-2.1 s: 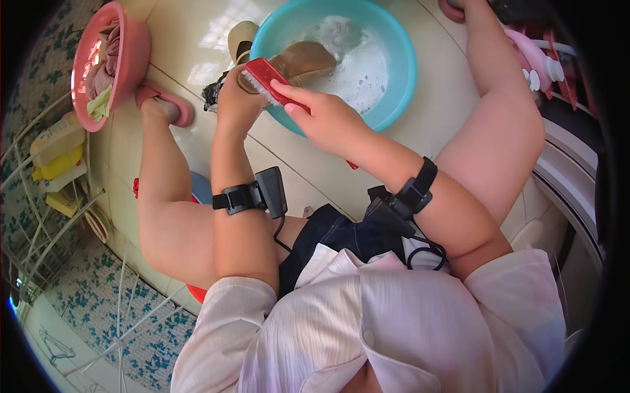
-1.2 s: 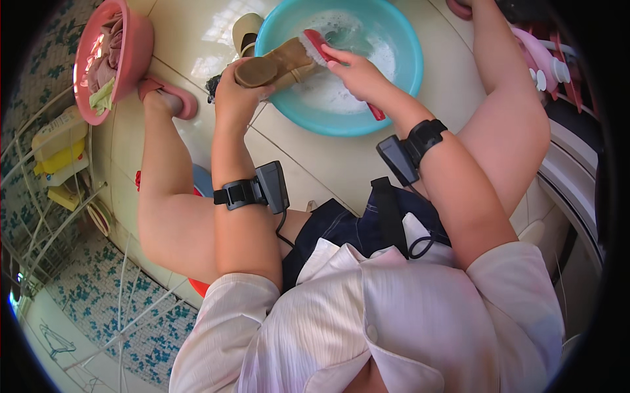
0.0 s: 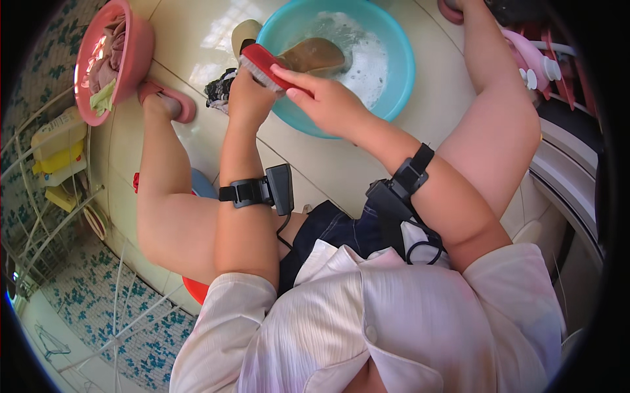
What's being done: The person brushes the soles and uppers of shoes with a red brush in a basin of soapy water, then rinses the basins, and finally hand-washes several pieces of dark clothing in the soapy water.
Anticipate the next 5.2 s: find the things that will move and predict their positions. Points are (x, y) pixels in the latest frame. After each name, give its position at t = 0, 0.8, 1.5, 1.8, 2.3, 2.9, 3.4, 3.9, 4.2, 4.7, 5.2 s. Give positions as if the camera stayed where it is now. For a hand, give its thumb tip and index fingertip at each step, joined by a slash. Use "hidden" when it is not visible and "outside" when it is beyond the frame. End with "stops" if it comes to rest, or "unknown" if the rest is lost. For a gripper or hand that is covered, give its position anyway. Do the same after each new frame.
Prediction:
red scrubbing brush: (285, 83) (394, 41) (392, 62) (390, 65) (401, 101) (358, 59) (367, 59) (375, 54) (392, 53) (386, 50) (394, 47)
beige strap shoe: (300, 59) (291, 62) (307, 10) (336, 12) (350, 40) (195, 44) (207, 24) stops
beige strap shoe: (245, 36) (245, 36) (245, 36) (245, 36) (245, 36) (245, 36) (245, 36) (300, 33) (327, 44) (339, 65) (356, 69)
left hand: (289, 86)/(269, 64) (243, 70)/(245, 63) (256, 49)/(281, 31) (251, 48)/(264, 18) (250, 62)/(244, 7) (196, 74)/(209, 65) (243, 87)/(238, 88) (252, 56)/(247, 52) (290, 51)/(282, 47) (306, 72)/(306, 65) (335, 78)/(323, 62)
right hand: (294, 90)/(279, 70) (383, 40)/(389, 16) (382, 62)/(387, 38) (382, 62)/(386, 39) (375, 64)/(374, 52) (353, 66)/(355, 43) (359, 64)/(361, 41) (364, 56)/(367, 34) (384, 50)/(390, 33) (378, 50)/(385, 32) (385, 45)/(390, 26)

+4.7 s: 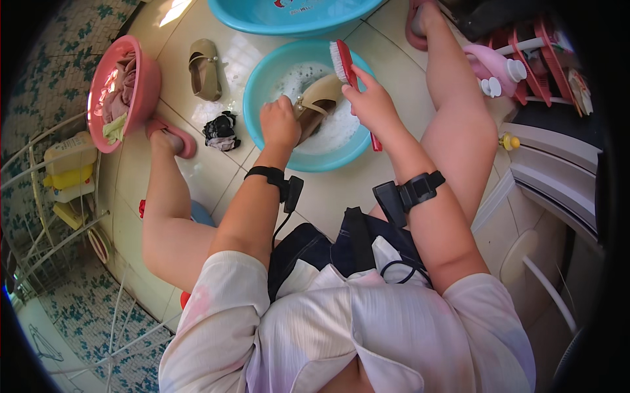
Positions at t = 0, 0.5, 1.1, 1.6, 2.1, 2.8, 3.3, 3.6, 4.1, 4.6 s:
red scrubbing brush: (353, 88) (358, 85) (355, 84) (350, 89) (357, 89) (342, 125) (301, 112) (297, 115) (290, 128) (333, 105)
beige strap shoe: (315, 106) (330, 108) (327, 116) (310, 88) (314, 94) (307, 97) (307, 99) (305, 99) (296, 102) (288, 113)
left hand: (290, 113)/(290, 107) (315, 118)/(305, 104) (314, 138)/(307, 115) (305, 115)/(284, 94) (308, 124)/(290, 99) (290, 124)/(262, 106) (292, 124)/(268, 105) (289, 126)/(269, 110) (285, 127)/(264, 109) (270, 137)/(250, 117)
right hand: (345, 89)/(353, 72) (348, 84)/(355, 66) (347, 85)/(352, 65) (343, 87)/(348, 69) (347, 90)/(354, 75) (349, 126)/(345, 117) (307, 122)/(298, 108) (308, 126)/(299, 114) (306, 129)/(297, 116) (329, 108)/(326, 96)

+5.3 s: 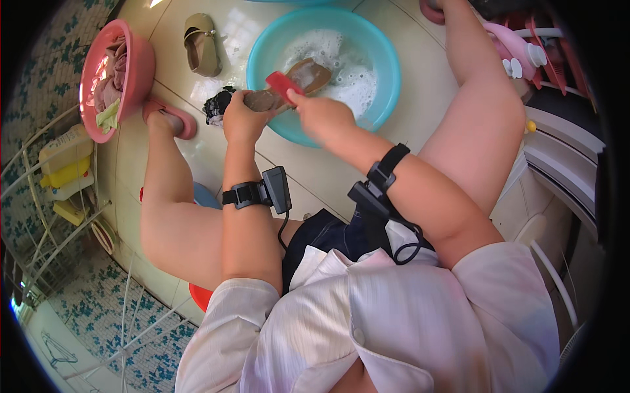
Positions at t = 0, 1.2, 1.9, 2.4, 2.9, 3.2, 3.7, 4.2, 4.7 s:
red scrubbing brush: (294, 97) (306, 92) (317, 77) (375, 39) (360, 29) (378, 31) (362, 35) (365, 29) (377, 38)
beige strap shoe: (293, 85) (278, 97) (287, 92) (321, 69) (321, 65) (323, 71) (317, 75) (275, 54) (227, 50)
left hand: (275, 113)/(250, 96) (270, 116)/(244, 100) (274, 118)/(249, 100) (313, 94)/(296, 74) (309, 90)/(297, 74) (325, 102)/(306, 69) (312, 99)/(301, 69) (296, 90)/(270, 65) (270, 77)/(229, 52)
right hand: (309, 100)/(299, 88) (318, 98)/(311, 85) (321, 84)/(319, 83) (383, 46)/(369, 31) (375, 39)/(361, 23) (381, 36)/(372, 20) (372, 49)/(359, 20) (376, 48)/(360, 12) (385, 56)/(371, 23)

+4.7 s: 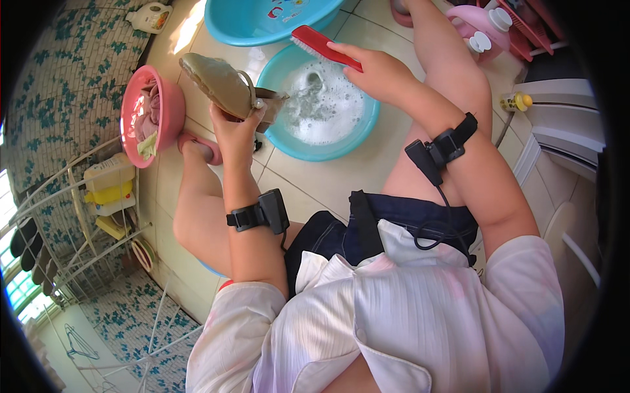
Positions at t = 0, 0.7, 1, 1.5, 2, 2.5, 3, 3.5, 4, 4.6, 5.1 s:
red scrubbing brush: (341, 57) (341, 69) (327, 83) (319, 100) (319, 74) (353, 40) (490, 130) hidden hidden hidden hidden
beige strap shoe: (229, 90) (267, 79) (242, 91) (226, 106) (210, 116) (228, 122) (232, 116) (241, 95) (245, 85) stops
small turquoise basin: (318, 102) (318, 102) (318, 102) (318, 102) (318, 102) (318, 102) (318, 102) (318, 102) (333, 94) (281, 74) hidden
left hand: (263, 106)/(232, 91) (278, 117)/(254, 87) (273, 107)/(241, 93) (240, 99)/(225, 106) (225, 108)/(209, 117) (222, 116)/(227, 117) (223, 119)/(233, 114) (213, 109)/(227, 103) (257, 93)/(267, 102) (155, 118)/(180, 111) (67, 125)/(99, 86)
right hand: (351, 70)/(333, 46) (351, 79)/(332, 58) (339, 90)/(319, 71) (325, 105)/(307, 96) (343, 84)/(325, 75) (382, 47)/(371, 43) (492, 148)/(496, 141) (511, 75)/(510, 68) (385, 79)/(395, 70) (371, 64)/(369, 54) unknown

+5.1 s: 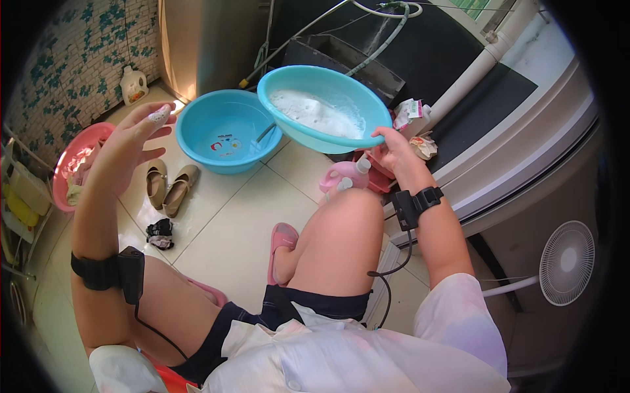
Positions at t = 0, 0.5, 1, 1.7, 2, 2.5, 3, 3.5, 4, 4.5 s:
small turquoise basin: (325, 108) (405, 79) (401, 57) (395, 46) (404, 73) (269, 137) (136, 176) (140, 176) (144, 171) (142, 157)
left hand: (164, 104)/(174, 109) (191, 126)/(200, 132) (168, 144)/(173, 149) (190, 138)/(193, 143) (184, 137)/(186, 142) (178, 127)/(185, 144) (104, 195)/(104, 194) (117, 182)/(117, 185) (119, 178)/(120, 181) (107, 176)/(109, 179)
right hand: (376, 131)/(375, 133) (439, 94)/(441, 98) (427, 66)/(430, 68) (426, 63)/(429, 61) (440, 91)/(442, 95) (356, 99)/(348, 105) (254, 107)/(246, 125) (264, 141)/(266, 146) (182, 113)/(171, 125) (184, 137)/(188, 135)

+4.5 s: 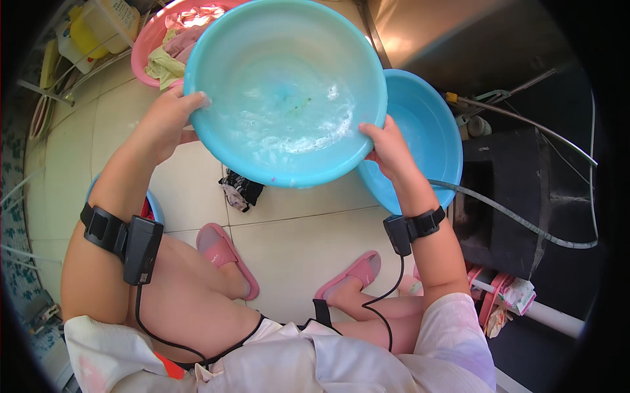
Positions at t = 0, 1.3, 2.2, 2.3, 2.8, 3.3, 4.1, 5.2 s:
small turquoise basin: (285, 93) (508, 215) (573, 269) (571, 266) (546, 286) (376, 242) (320, 254) (320, 254)
large blue cartoon-print basin: (411, 140) (411, 140) (411, 140) (411, 140) (411, 140) (411, 140) (411, 140) (394, 162)
left hand: (210, 96)/(214, 94) (281, 80)/(277, 88) (272, 144)/(268, 143) (273, 149)/(269, 148) (290, 154)/(285, 148) (292, 161)/(280, 150) (294, 101)/(281, 108) (349, 89)/(345, 110)
right hand: (362, 123)/(365, 116) (511, 277)/(510, 261) (571, 285)/(571, 287) (570, 283)/(569, 286) (550, 320)/(546, 321) (450, 257)/(444, 249) (466, 186)/(478, 183) (448, 187)/(450, 193)

